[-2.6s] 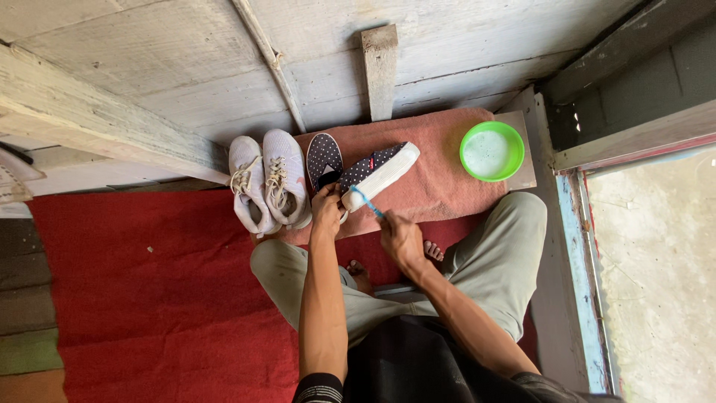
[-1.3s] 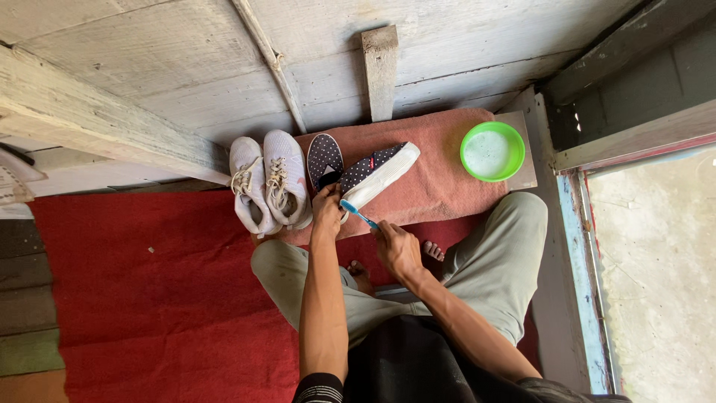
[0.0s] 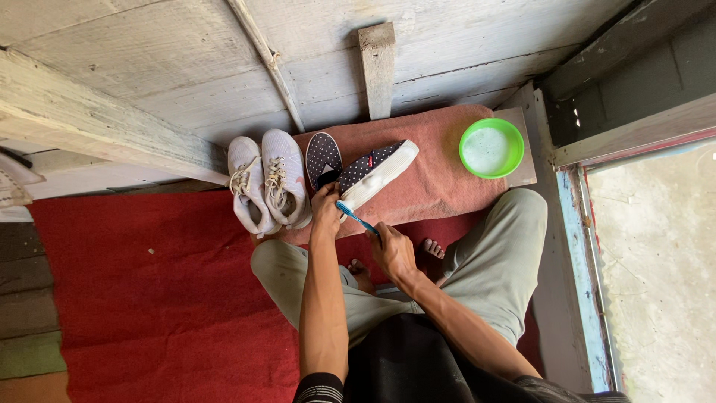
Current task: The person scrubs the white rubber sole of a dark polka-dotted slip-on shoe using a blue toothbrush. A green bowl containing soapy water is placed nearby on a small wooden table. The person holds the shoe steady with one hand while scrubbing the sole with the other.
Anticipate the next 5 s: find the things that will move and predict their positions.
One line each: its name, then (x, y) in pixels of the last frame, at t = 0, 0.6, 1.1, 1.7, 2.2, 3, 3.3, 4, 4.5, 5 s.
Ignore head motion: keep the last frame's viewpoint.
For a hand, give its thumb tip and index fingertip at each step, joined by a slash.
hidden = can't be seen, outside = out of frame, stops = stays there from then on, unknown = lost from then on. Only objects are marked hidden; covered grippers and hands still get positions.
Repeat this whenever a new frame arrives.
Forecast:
blue toothbrush: (358, 219) (375, 204) (399, 188) (395, 192) (407, 182) (411, 176) (412, 175) (409, 178) (408, 182) (403, 182)
right hand: (371, 233)/(375, 235) (383, 220)/(390, 223) (405, 204)/(407, 207) (404, 206)/(405, 209) (410, 197)/(414, 200) (416, 192)/(417, 197) (418, 191)/(420, 196) (416, 193)/(418, 199) stops

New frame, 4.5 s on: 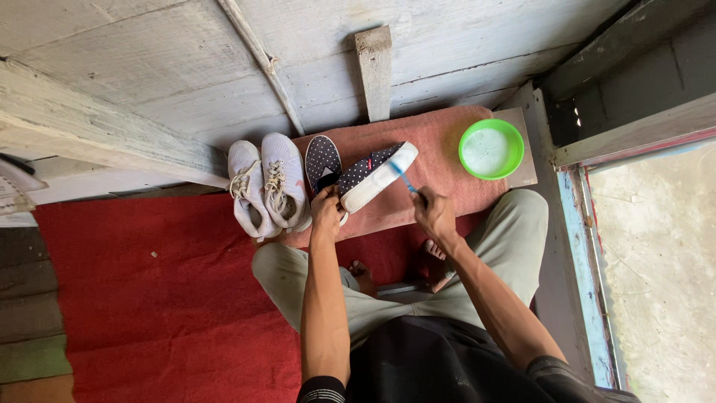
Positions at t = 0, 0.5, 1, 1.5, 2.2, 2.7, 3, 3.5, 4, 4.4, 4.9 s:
blue toothbrush: (407, 182) (403, 183) (408, 177) (404, 183) (394, 188) (396, 190) (392, 191) (411, 175) (409, 179) (403, 184) (432, 161)
right hand: (414, 196)/(417, 199) (413, 196)/(416, 200) (415, 190)/(418, 194) (411, 196)/(413, 201) (402, 201)/(406, 206) (405, 203)/(409, 209) (402, 206)/(405, 208) (416, 189)/(419, 195) (417, 194)/(418, 198) (414, 196)/(415, 199) (437, 174)/(436, 181)

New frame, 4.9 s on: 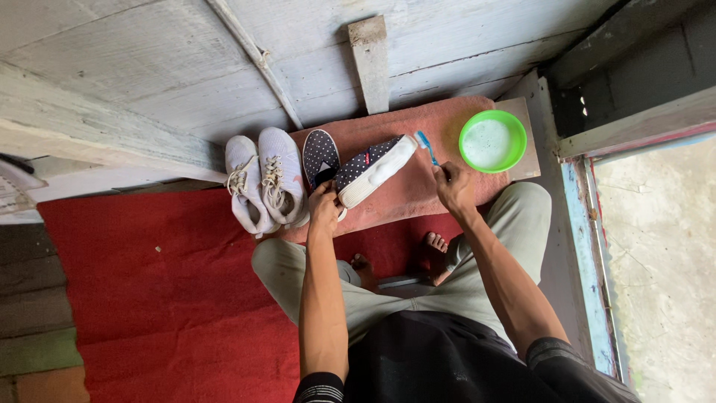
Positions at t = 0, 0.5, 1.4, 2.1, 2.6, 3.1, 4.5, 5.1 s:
blue toothbrush: (432, 154) (416, 163) (419, 162) (428, 154) (427, 153) (429, 157) (393, 186) (413, 165)
right hand: (437, 168)/(436, 174) (423, 176)/(425, 179) (427, 175)/(429, 181) (435, 165)/(435, 171) (433, 166)/(435, 172) (435, 169)/(435, 173) (399, 199)/(404, 200) (419, 179)/(423, 182)

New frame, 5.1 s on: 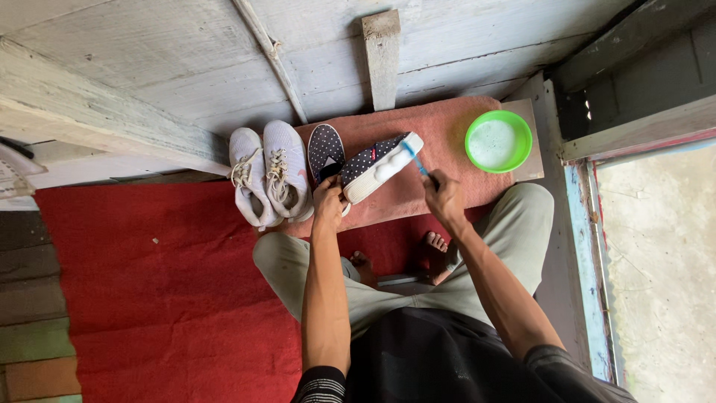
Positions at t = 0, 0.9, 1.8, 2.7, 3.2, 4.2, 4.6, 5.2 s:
blue toothbrush: (418, 163) (410, 172) (408, 174) (398, 180) (380, 193) (378, 196) (380, 194) (373, 199)
right hand: (424, 178)/(427, 181) (416, 186)/(420, 190) (413, 188)/(415, 193) (403, 196)/(403, 200) (390, 208)/(393, 213) (386, 211)/(389, 215) (387, 211)/(391, 215) (380, 213)/(384, 217)

